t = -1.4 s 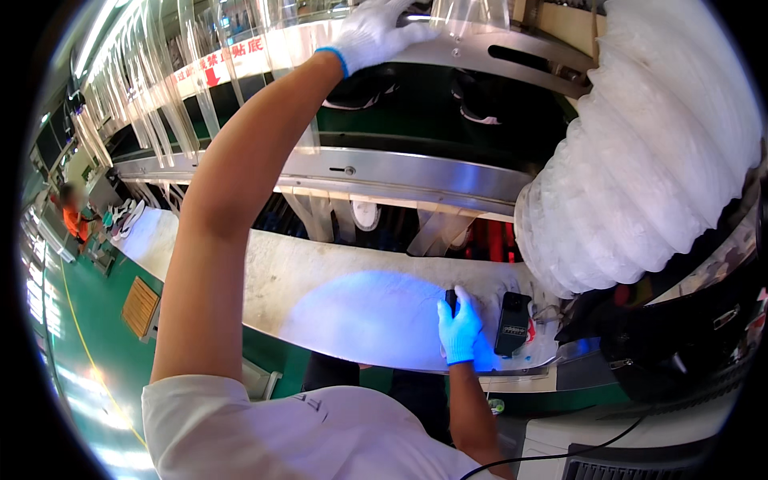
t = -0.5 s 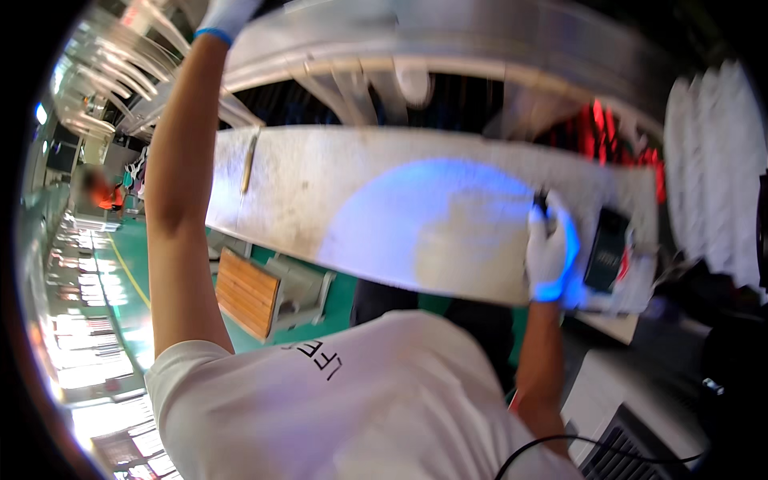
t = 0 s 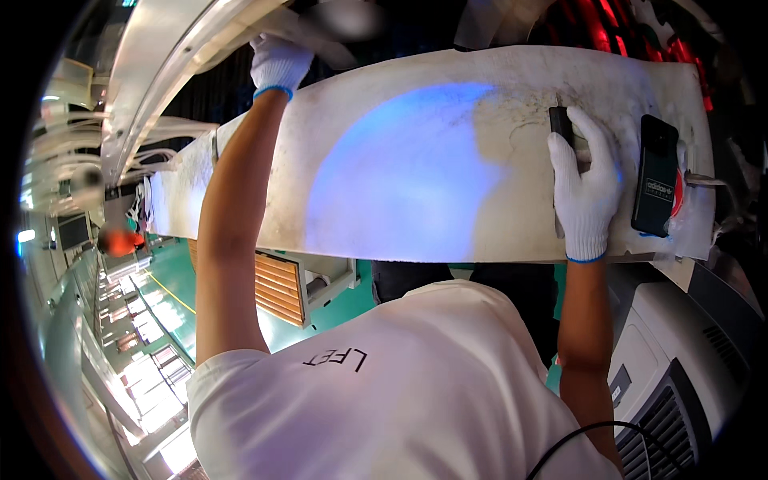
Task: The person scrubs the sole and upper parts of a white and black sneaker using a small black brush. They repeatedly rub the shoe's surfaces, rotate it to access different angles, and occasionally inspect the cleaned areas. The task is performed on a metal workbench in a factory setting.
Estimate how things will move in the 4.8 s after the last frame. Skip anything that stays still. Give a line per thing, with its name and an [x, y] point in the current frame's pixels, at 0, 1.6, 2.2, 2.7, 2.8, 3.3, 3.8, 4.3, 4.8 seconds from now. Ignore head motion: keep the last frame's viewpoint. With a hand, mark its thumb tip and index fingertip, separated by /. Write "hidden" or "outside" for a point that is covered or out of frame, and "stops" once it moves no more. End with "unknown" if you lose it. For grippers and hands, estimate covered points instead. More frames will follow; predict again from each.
white sneaker upper on a teal last: hidden [446, 213] [453, 204] [446, 215] [450, 218] [408, 231] [439, 206] [456, 222] [459, 244]
black and pink shoe sole: hidden hidden hidden outside [457, 116] [495, 207] [514, 345] [478, 344] [460, 365]
left hand: [310, 40]/[274, 29] [423, 304]/[445, 261] [437, 291]/[443, 254] [438, 296]/[442, 255] [441, 297]/[446, 259] [422, 331]/[393, 297] [444, 310]/[417, 254] [445, 331]/[430, 346] [459, 382]/[421, 362]

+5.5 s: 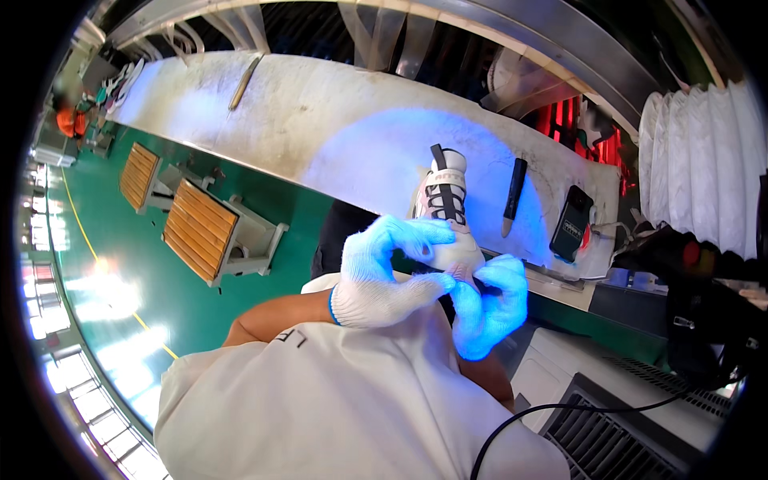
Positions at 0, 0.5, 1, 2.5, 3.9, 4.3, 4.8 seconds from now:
white sneaker upper on a teal last: [446, 214] [443, 217] [448, 201] [415, 182] [405, 189] [394, 199] [385, 196]
black and pink shoe sole: [456, 276] [443, 285] [430, 254] [387, 214] [386, 224] [376, 234] [369, 235]
left hand: [446, 280]/[422, 253] [423, 273]/[432, 241] [421, 269]/[428, 218] [378, 222]/[379, 179] [375, 233]/[384, 170] [347, 247]/[377, 190] [365, 228]/[363, 170]
right hand: [453, 270]/[478, 273] [406, 282]/[454, 242] [403, 252]/[459, 219] [368, 227]/[412, 188] [370, 242]/[416, 188] [372, 250]/[411, 210] [362, 246]/[399, 202]

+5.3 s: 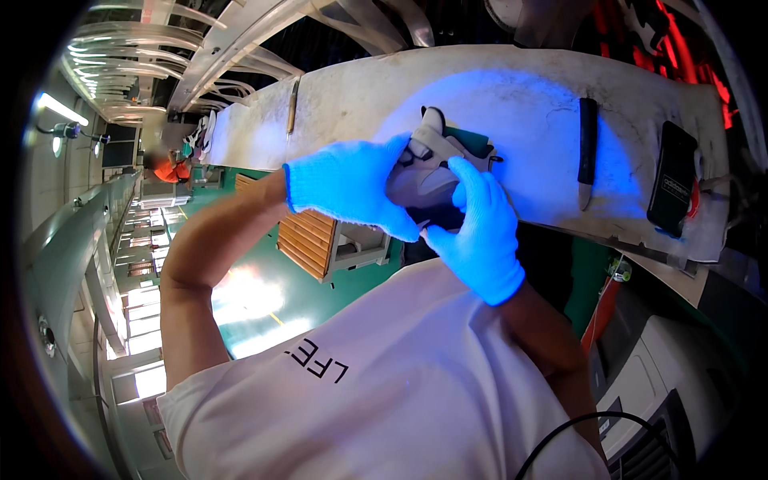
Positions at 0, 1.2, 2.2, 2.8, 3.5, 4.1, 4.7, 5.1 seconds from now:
white sneaker upper on a teal last: [432, 166] [485, 183] [408, 229] [426, 216] [447, 241] [441, 223] [448, 204] [498, 220]
black and pink shoe sole: [432, 217] [488, 239] [393, 270] [405, 216] [418, 304] [417, 275] [416, 265] [479, 293]
left hand: [414, 236]/[402, 163] [460, 262]/[464, 180] [423, 305]/[402, 264] [397, 293]/[396, 274] [434, 329]/[444, 295] [429, 301]/[429, 250] [423, 277]/[419, 255] [477, 291]/[488, 233]
right hand: [424, 230]/[450, 164] [486, 254]/[519, 199] [371, 284]/[380, 231] [371, 309]/[377, 245] [393, 318]/[417, 258] [405, 313]/[424, 243] [403, 296]/[411, 214] [504, 288]/[536, 228]

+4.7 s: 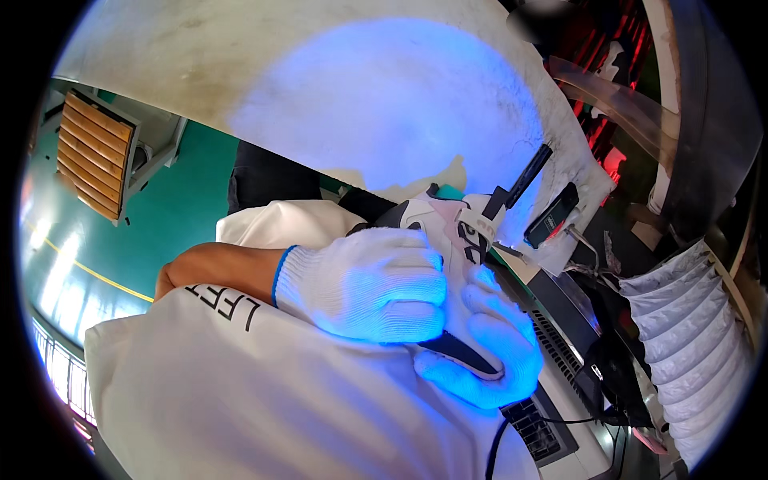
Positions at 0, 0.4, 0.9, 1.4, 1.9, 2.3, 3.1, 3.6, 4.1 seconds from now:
white sneaker upper on a teal last: [454, 258] [465, 254] [459, 180] [462, 179] [466, 179] [449, 183] [496, 160] [547, 249] [565, 223]
black and pink shoe sole: [446, 344] [460, 332] [452, 236] [439, 219] [448, 228] [420, 215] [516, 186] [546, 265] [539, 255]
left hand: [412, 329]/[421, 317] [461, 332]/[492, 299] [444, 248]/[478, 232] [412, 221]/[432, 207] [431, 231]/[467, 208] [467, 200]/[491, 168] [480, 260]/[540, 194] [505, 266]/[560, 208] [518, 225]/[630, 218]
right hand: [418, 364]/[475, 319] [451, 305]/[498, 272] [433, 247]/[477, 202] [435, 241]/[477, 196] [445, 253]/[476, 195] [479, 206]/[497, 185] [536, 144]/[521, 107] [555, 309]/[598, 222] [568, 271]/[596, 208]

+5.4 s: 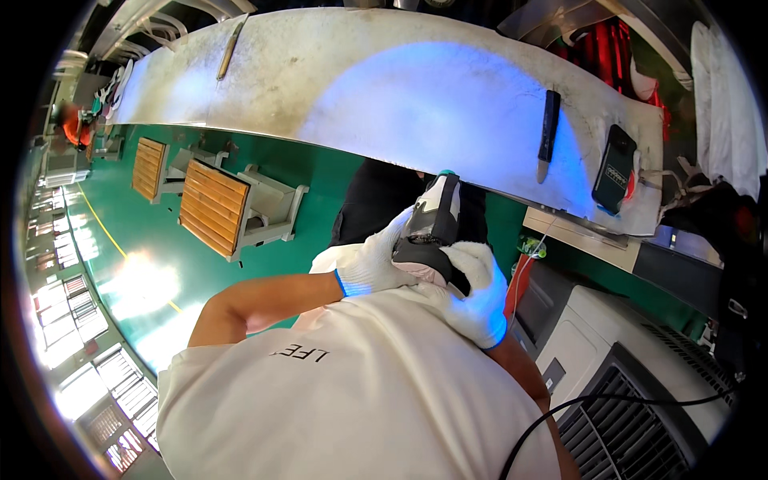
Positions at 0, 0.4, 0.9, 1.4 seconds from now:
left hand: [422, 280]/[413, 204] [407, 274]/[410, 236] [413, 265]/[405, 237] [415, 272]/[401, 235]

